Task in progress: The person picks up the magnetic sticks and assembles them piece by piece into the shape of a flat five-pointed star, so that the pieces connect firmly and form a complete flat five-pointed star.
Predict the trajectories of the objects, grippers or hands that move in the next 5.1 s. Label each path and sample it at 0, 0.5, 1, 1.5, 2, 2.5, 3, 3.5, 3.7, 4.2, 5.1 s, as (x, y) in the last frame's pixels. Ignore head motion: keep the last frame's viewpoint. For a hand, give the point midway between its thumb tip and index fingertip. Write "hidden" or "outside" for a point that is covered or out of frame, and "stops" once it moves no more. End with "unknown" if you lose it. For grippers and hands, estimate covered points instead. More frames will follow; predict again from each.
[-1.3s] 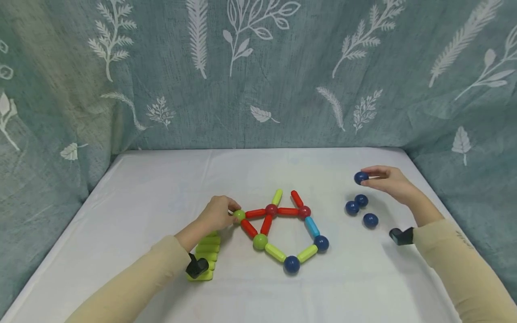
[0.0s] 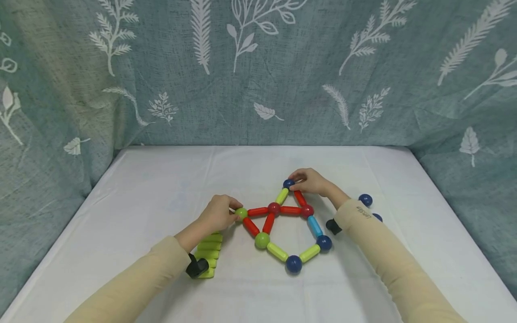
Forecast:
dark blue magnetic ball: (289, 185) (290, 186) (292, 187) (293, 187) (291, 188) (291, 188) (284, 185) (256, 190) (248, 197) stops
lime green magnetic stick: (210, 232) (210, 232) (210, 232) (210, 232) (210, 232) (210, 232) (210, 232) (210, 232) (210, 232) (215, 223) (222, 209)
left hand: (232, 211) (232, 211) (232, 211) (233, 210) (232, 212) (232, 212) (232, 217) (240, 246) (246, 256) (225, 231) (216, 207)
right hand: (279, 183) (281, 185) (282, 188) (282, 189) (292, 191) (312, 234) (313, 230) (307, 198) (302, 194) stops

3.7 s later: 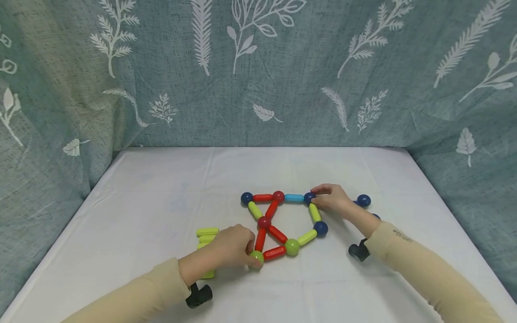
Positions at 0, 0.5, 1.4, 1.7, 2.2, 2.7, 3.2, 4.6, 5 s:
dark blue magnetic ball: (247, 198) (245, 200) (245, 200) (245, 200) (245, 200) (245, 200) (245, 200) (243, 237) (255, 253)
lime green magnetic stick: (208, 231) (214, 222) (221, 210) (270, 183) (285, 185) (285, 187) (283, 186) (260, 197) (253, 206)
left hand: (245, 256) (225, 232) (215, 208) (259, 182) (273, 184) (271, 184) (242, 194) (235, 234) (245, 252)

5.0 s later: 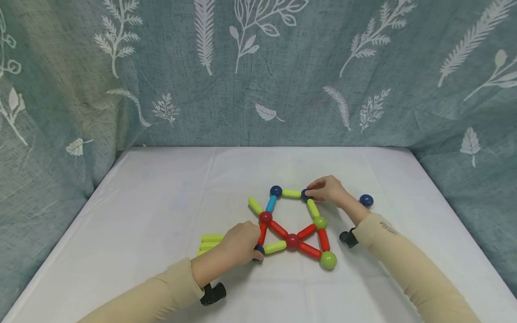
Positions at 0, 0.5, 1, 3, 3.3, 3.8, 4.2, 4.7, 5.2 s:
magnetic stick and ball assembly: (297, 223) (297, 222) (297, 222) (296, 222) (294, 223) (291, 227) stops
dark blue magnetic ball: (258, 252) (257, 254) (257, 254) hidden (253, 247) (244, 218) (249, 204) stops
lime green magnetic stick: (255, 205) (255, 206) (255, 206) (253, 207) (255, 203) (277, 191) (288, 191) stops
lime green magnetic stick: (212, 239) (213, 238) (214, 238) (258, 193) (261, 190) (291, 187) (304, 191) stops
left hand: (249, 251) (237, 245) (207, 236) unknown
right hand: (296, 190) (295, 189) (293, 189) (290, 187) (293, 192) (309, 216) (313, 229) (327, 200) (352, 189)

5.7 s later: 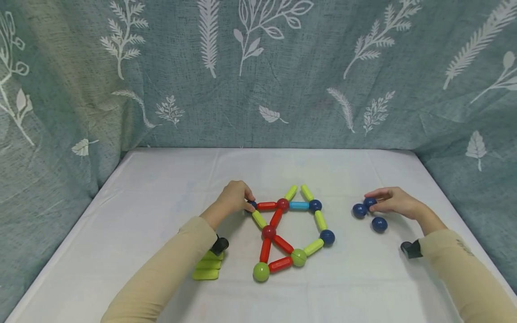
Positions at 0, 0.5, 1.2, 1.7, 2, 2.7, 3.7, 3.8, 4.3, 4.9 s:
magnetic stick and ball assembly: (291, 232) (292, 232) (291, 232) (291, 233) (291, 232) (291, 232) (291, 231) (293, 229) (299, 228) (302, 228)
dark blue magnetic ball: (252, 206) (252, 206) (252, 206) (252, 207) (252, 207) (252, 207) (250, 208) (249, 211) (254, 246) (259, 256)
dark blue magnetic ball: (370, 204) (334, 173) (300, 179) (298, 182) (298, 182) (298, 183) (293, 181) (289, 180) (257, 191) (252, 197)
lime green magnetic stick: (291, 193) (291, 193) (291, 193) (291, 193) (291, 193) (291, 193) (288, 192) (285, 191) (263, 203) (260, 209)
lime green magnetic stick: (307, 193) (307, 193) (307, 193) (307, 193) (307, 193) (307, 193) (303, 192) (300, 190) (273, 193) (267, 196)
left hand: (245, 204) (245, 204) (245, 205) (245, 205) (245, 204) (245, 205) (244, 207) (242, 210) (244, 246) (238, 240)
right hand: (354, 200) (320, 171) (287, 178) (284, 183) (284, 183) (288, 178) (313, 228) (313, 223) (306, 200) (302, 194)

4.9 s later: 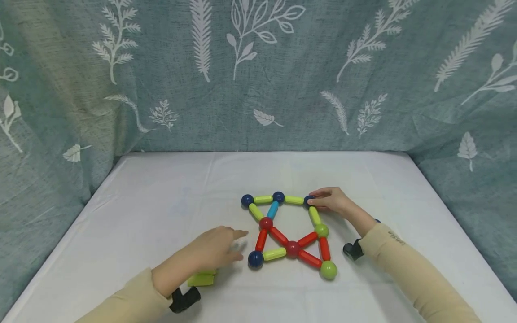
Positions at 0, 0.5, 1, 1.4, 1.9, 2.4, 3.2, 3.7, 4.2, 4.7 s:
lime green magnetic stick: hidden (209, 253) (210, 253) (213, 236) (273, 185) (286, 186) stops
left hand: (233, 245) (194, 243) (199, 250) (203, 235) (258, 187) (271, 189) (243, 195) (239, 200) stops
right hand: (298, 197) (298, 198) (299, 198) (298, 198) (297, 197) (297, 197) (296, 197) (301, 200) (314, 250) (316, 258)

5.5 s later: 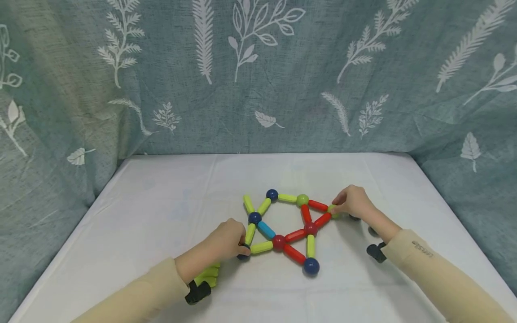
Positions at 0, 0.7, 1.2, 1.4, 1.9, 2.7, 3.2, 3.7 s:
dark blue magnetic ball: (311, 266) (323, 263) (323, 263) (323, 263) (323, 263) (323, 263) (321, 262) (296, 274)
dark blue magnetic ball: (244, 252) (253, 261) (253, 261) (253, 261) (253, 261) (253, 261) (253, 258) (235, 243)
lime green magnetic stick: (262, 248) (271, 254) (271, 254) (271, 254) (271, 254) (271, 254) (270, 252) (253, 244)
lime green magnetic stick: (211, 262) (211, 262) (212, 262) (216, 248) (250, 195) (261, 197) (256, 198) (263, 191)
left hand: (236, 249) (214, 254) (200, 260) (205, 245) (237, 195) (253, 211) (249, 255) (232, 242)
right hand: (319, 207) (319, 200) (319, 200) (319, 200) (319, 200) (320, 198) (320, 200) (322, 222)

